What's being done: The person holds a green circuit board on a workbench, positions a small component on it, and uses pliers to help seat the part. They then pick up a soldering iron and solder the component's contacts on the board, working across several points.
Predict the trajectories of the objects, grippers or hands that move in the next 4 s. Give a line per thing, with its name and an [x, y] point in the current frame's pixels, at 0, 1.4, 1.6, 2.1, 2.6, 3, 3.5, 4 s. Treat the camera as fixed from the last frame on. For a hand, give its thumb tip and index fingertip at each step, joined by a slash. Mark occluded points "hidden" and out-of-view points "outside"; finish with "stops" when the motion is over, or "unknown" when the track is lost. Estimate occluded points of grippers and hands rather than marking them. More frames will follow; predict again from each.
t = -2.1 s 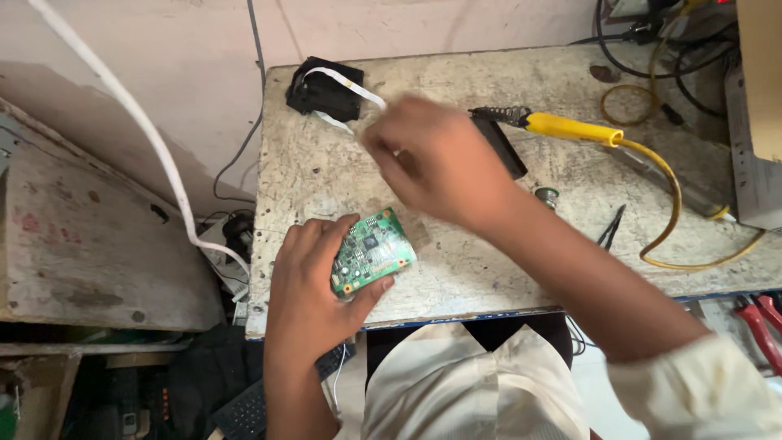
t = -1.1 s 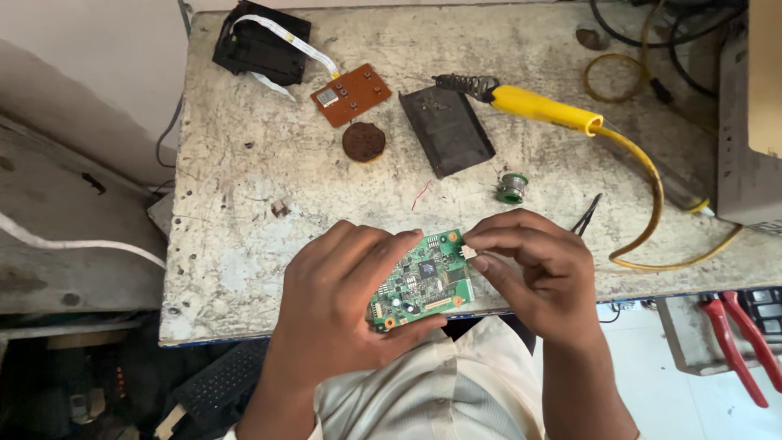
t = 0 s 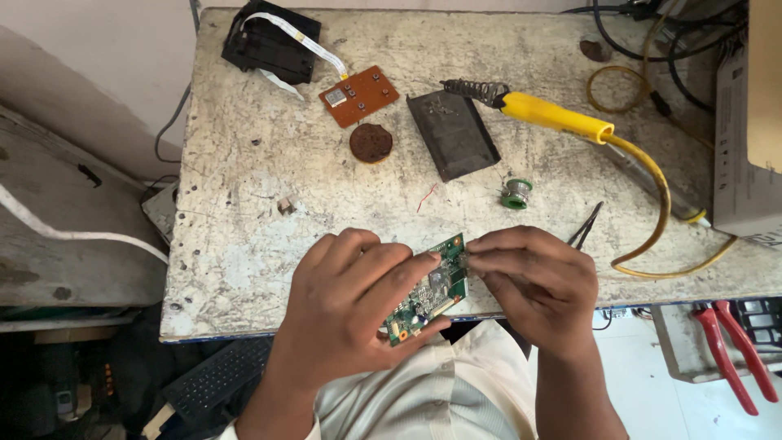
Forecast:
green circuit board: [424, 290] [427, 300] [426, 301] [412, 298] [407, 299] [403, 298] [412, 283] [405, 256]
small silver metal connector: [466, 260] [465, 268] [465, 270] [456, 270] [450, 275] [446, 278] [465, 266] [464, 262]
left hand: [445, 322]/[431, 257] [458, 337]/[426, 267] [462, 340]/[428, 267] [442, 350]/[403, 264] [434, 349]/[401, 268] [427, 346]/[397, 266] [436, 322]/[410, 258] [416, 291]/[400, 237]
right hand: [485, 271]/[478, 258] [483, 275]/[477, 265] [483, 276]/[478, 268] [463, 291]/[463, 271] [453, 288]/[458, 278] [463, 295]/[455, 284] [474, 274]/[476, 255] [479, 266]/[477, 250]

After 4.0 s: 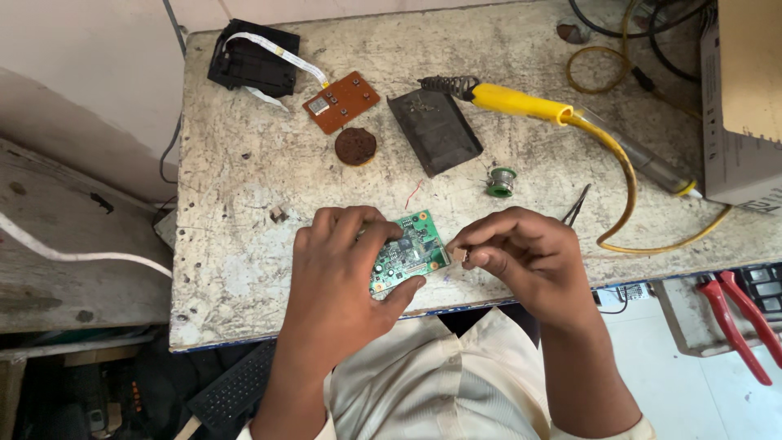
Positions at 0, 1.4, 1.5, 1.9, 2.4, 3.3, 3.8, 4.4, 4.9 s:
small silver metal connector: [462, 254] [419, 275] [420, 276] [420, 275] [399, 261] [399, 246] [397, 235] [319, 84] [365, 217]
red-handled pliers: [731, 308] [731, 308] [731, 308] [731, 308] [731, 308] hidden hidden [447, 144] [441, 212]
left hand: [417, 287]/[396, 235] [416, 290]/[409, 269] [417, 293]/[411, 272] [414, 289]/[409, 272] [401, 272]/[396, 252] [403, 260]/[394, 234] [405, 245]/[392, 221] [328, 90]/[317, 67] [379, 242]/[373, 193]
right hand: [477, 257]/[473, 242] [435, 270]/[437, 264] [439, 270]/[436, 267] [439, 269]/[436, 260] [477, 292]/[452, 263] [666, 297]/[680, 299] [662, 302]/[671, 299] [428, 179]/[415, 160] [454, 205]/[447, 158]

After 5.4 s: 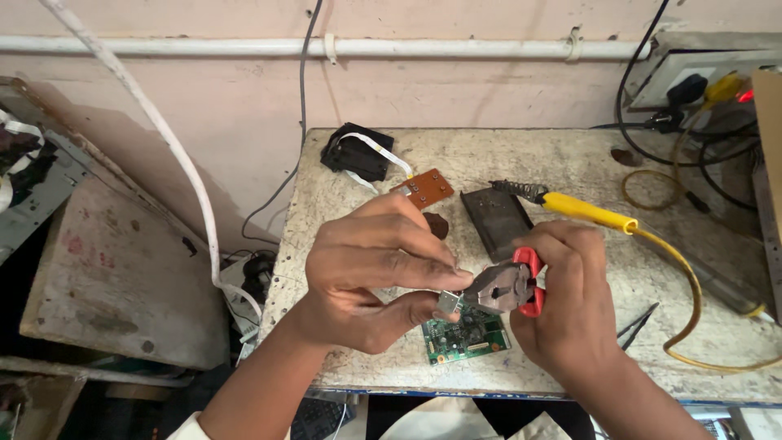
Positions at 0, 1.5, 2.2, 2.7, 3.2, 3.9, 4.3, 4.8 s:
small silver metal connector: [450, 302] [479, 315] [482, 322] [483, 327] [482, 332] [483, 325] stops
red-handled pliers: [513, 286] [527, 284] [528, 287] [532, 293] [531, 303] [535, 293] stops
left hand: [459, 320]/[464, 275] [480, 333]/[486, 292] [480, 339]/[491, 298] [483, 340]/[493, 299] [487, 345]/[496, 309] [487, 340]/[493, 303] [486, 339]/[497, 301] [490, 334]/[498, 299]
right hand: [518, 285]/[527, 240] [509, 256]/[525, 221] [510, 258]/[525, 222] [508, 259]/[532, 241] [505, 264]/[530, 262] [514, 255]/[541, 245] [513, 249]/[528, 239] [514, 253]/[533, 239]

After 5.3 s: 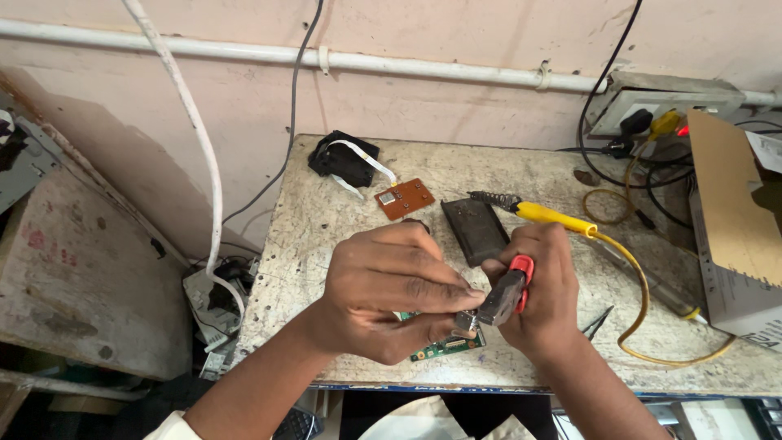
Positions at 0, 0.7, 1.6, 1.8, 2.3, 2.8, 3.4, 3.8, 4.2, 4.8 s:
left hand: [468, 335]/[478, 300] [473, 336]/[480, 304] [470, 330]/[473, 298] [470, 328]/[472, 296] [473, 328]/[477, 298] [472, 329]/[475, 301] [470, 328]/[475, 297] [466, 321]/[471, 293] [461, 318]/[468, 292] [469, 321]/[471, 295]
right hand: [488, 259]/[507, 250] [484, 258]/[507, 248] [478, 262]/[501, 246] [476, 263]/[501, 249] [483, 262]/[506, 255] [486, 264]/[507, 263] [482, 276]/[502, 274] [483, 278]/[500, 274] [482, 271]/[501, 269] [477, 269]/[493, 253]

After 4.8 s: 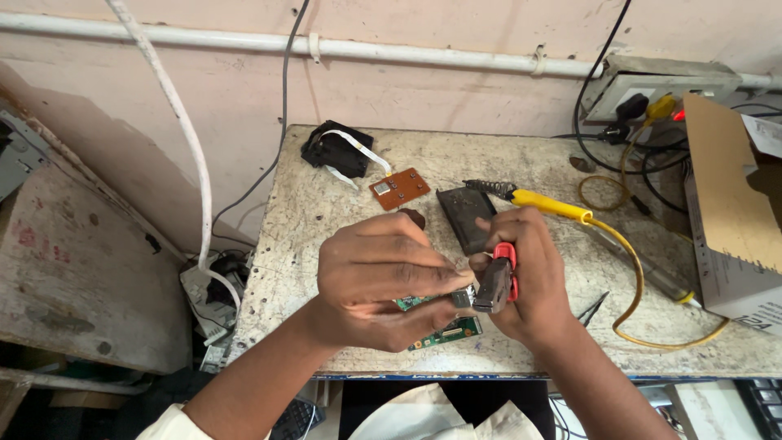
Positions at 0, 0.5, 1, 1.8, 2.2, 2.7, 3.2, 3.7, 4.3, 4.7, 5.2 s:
small silver metal connector: [463, 296] [462, 297] [460, 294] [462, 299] [463, 299] [455, 277] [450, 287] [468, 289] [463, 296] [484, 314] [499, 327]
red-handled pliers: [499, 279] [500, 283] [495, 286] [497, 280] [497, 280] [689, 374] [768, 403] [686, 312] [705, 323] [695, 318] [695, 318]
left hand: [465, 310]/[466, 283] [463, 307]/[464, 284] [456, 309]/[458, 279] [459, 308]/[462, 282] [461, 314]/[465, 285] [456, 292]/[459, 266] [446, 301]/[449, 278] [458, 298]/[473, 280] [438, 295]/[471, 292] [449, 303]/[491, 303] [465, 302]/[483, 289]
right hand: [473, 258]/[488, 241] [473, 258]/[493, 249] [479, 272]/[489, 262] [473, 262]/[489, 245] [472, 264]/[492, 244] [679, 399]/[617, 376] [740, 421]/[760, 415] [654, 343]/[696, 306] [669, 343]/[704, 323] [516, 355]/[517, 335] [507, 329]/[518, 314]

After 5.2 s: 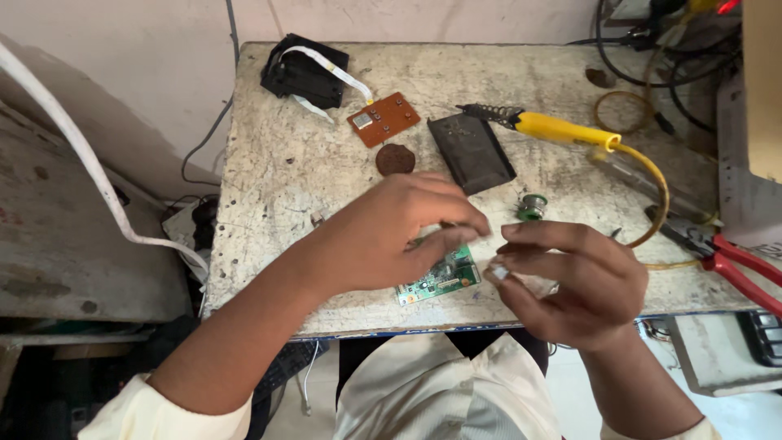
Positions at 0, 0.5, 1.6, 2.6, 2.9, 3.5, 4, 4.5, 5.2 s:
green circuit board: [436, 273] [429, 263] [455, 285] [460, 286] [459, 286] [459, 282] [458, 282] stops
small silver metal connector: [499, 271] [478, 249] [496, 256] [500, 256] [501, 258] [496, 259] [500, 258] [499, 255] [490, 265]
left hand: [462, 247]/[482, 232] [420, 306]/[412, 229] [461, 323]/[479, 242] [469, 321]/[489, 242] [470, 319]/[490, 241] [470, 313]/[489, 237] [472, 314]/[489, 239] [475, 313]/[493, 237] [469, 314]/[491, 239]
right hand: [507, 272]/[520, 258] [478, 259]/[482, 239] [506, 266]/[513, 247] [511, 266]/[509, 246] [512, 269]/[506, 250] [508, 264]/[511, 253] [514, 262]/[515, 249] [515, 260]/[515, 249] [513, 274]/[509, 262]

